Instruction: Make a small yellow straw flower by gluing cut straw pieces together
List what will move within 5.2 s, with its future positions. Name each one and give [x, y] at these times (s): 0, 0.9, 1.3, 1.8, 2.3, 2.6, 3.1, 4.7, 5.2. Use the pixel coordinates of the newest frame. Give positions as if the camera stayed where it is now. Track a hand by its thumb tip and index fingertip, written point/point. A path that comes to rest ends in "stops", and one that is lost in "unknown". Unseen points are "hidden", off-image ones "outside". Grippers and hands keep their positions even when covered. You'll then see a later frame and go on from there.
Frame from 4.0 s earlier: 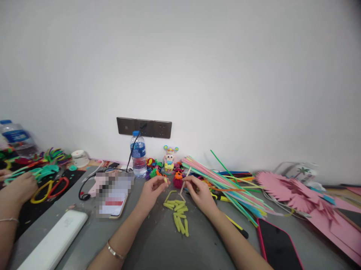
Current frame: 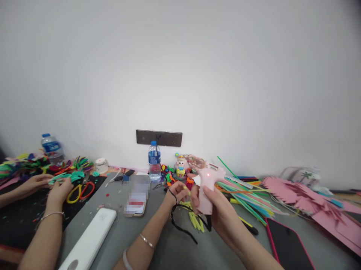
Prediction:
pink hot glue gun: [207, 182] [213, 194] [211, 194] [211, 196] [210, 194] [210, 194] [211, 195] [209, 192] [211, 191]
short yellow straw piece: hidden [186, 185] [184, 184] [192, 194] [195, 197] [195, 197] hidden hidden hidden
right hand: [203, 184]/[196, 196] [210, 193]/[200, 195] [206, 195]/[204, 210] [199, 198]/[198, 197] [199, 198]/[200, 200] [199, 199]/[200, 200] [200, 197]/[201, 201] [200, 197]/[201, 197] [201, 196]/[201, 194]

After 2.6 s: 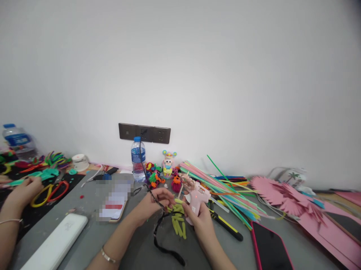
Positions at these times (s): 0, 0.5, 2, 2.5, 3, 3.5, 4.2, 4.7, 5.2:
pink hot glue gun: [196, 197] [196, 197] [195, 195] [197, 195] [197, 196] [199, 197] [190, 188] [193, 190] [196, 191]
short yellow straw piece: [178, 201] hidden hidden hidden hidden [180, 200] [173, 197] [175, 199] [168, 189]
left hand: [172, 202]/[173, 200] [168, 194]/[166, 198] unknown
right hand: [183, 203]/[184, 203] [183, 202]/[184, 204] [182, 202]/[184, 200] [184, 201]/[185, 197] [185, 200]/[186, 196] [186, 200]/[187, 199] [176, 195]/[180, 200] [179, 197]/[182, 202] [187, 194]/[188, 205]

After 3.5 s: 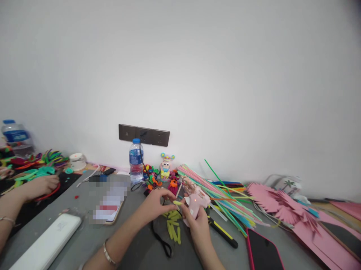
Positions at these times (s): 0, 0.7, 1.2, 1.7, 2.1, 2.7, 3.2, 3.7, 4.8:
pink hot glue gun: [195, 201] [186, 192] [189, 194] [193, 195] [194, 206] [191, 208] [190, 208] [190, 207] [193, 206]
short yellow straw piece: [177, 203] [169, 200] [171, 202] [165, 191] [164, 190] [166, 194] [166, 194] [165, 194] [164, 191]
left hand: [176, 206]/[176, 201] [166, 200]/[166, 201] [169, 201]/[167, 204] [160, 192]/[159, 194] [160, 190]/[159, 193] [161, 194]/[162, 196] [160, 194]/[162, 196] [160, 193]/[162, 195] [159, 191]/[160, 194]
right hand: [182, 203]/[184, 203] [172, 198]/[176, 203] [175, 200]/[178, 206] [184, 197]/[184, 209] [187, 211]/[180, 216] [182, 213]/[175, 220] [182, 212]/[184, 232] [181, 213]/[185, 231] [184, 210]/[182, 224]

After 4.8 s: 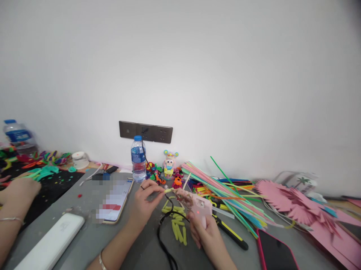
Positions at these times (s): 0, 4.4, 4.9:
pink hot glue gun: [199, 205] hidden [95, 196]
short yellow straw piece: [168, 191] hidden [177, 197]
right hand: [189, 211]/[187, 225] [93, 196]/[97, 185] outside/[109, 240]

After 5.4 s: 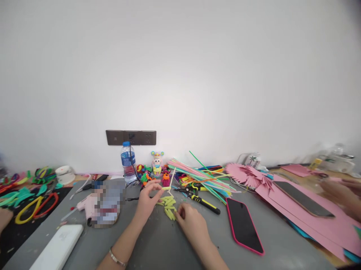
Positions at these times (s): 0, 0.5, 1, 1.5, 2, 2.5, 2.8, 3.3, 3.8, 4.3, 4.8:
short yellow straw piece: [166, 188] [167, 190] [165, 191] [165, 190] [165, 189] [165, 191] [165, 191] [159, 185] [159, 184] [159, 184] [161, 187]
short yellow straw piece: hidden [183, 197] [171, 183] [174, 183] [176, 183] [172, 181] [173, 182] [168, 186] [163, 190] [166, 196] [168, 189]
left hand: [163, 189]/[163, 191] [164, 191]/[164, 193] [161, 191]/[161, 194] [161, 190]/[161, 193] [162, 189]/[162, 192] [161, 191]/[161, 194] [161, 191]/[161, 194] [156, 185]/[156, 188] stops
right hand: [180, 213]/[180, 217] [188, 199]/[185, 202] [171, 179]/[174, 185] [174, 181]/[172, 183] [175, 179]/[174, 180] [172, 181]/[173, 185] [170, 182]/[172, 187] [164, 198]/[161, 198] [167, 188]/[165, 194] [172, 193]/[164, 195] [170, 189]/[169, 190]

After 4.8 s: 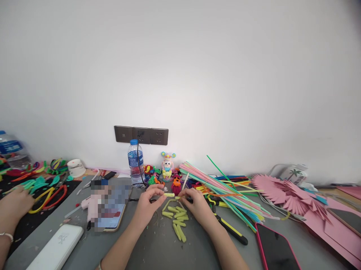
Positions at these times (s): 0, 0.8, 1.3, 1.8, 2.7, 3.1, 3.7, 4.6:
short yellow straw piece: [169, 195] [173, 203] stops
short yellow straw piece: [177, 198] [177, 197] [174, 198] [174, 200] [173, 203] [173, 204] stops
left hand: [166, 195]/[165, 198] [170, 202]/[169, 207] stops
right hand: [181, 198]/[178, 199] [177, 195]/[179, 201] [174, 196]/[176, 202] [173, 197]/[176, 202] [173, 198]/[175, 202] [173, 199]/[174, 204] stops

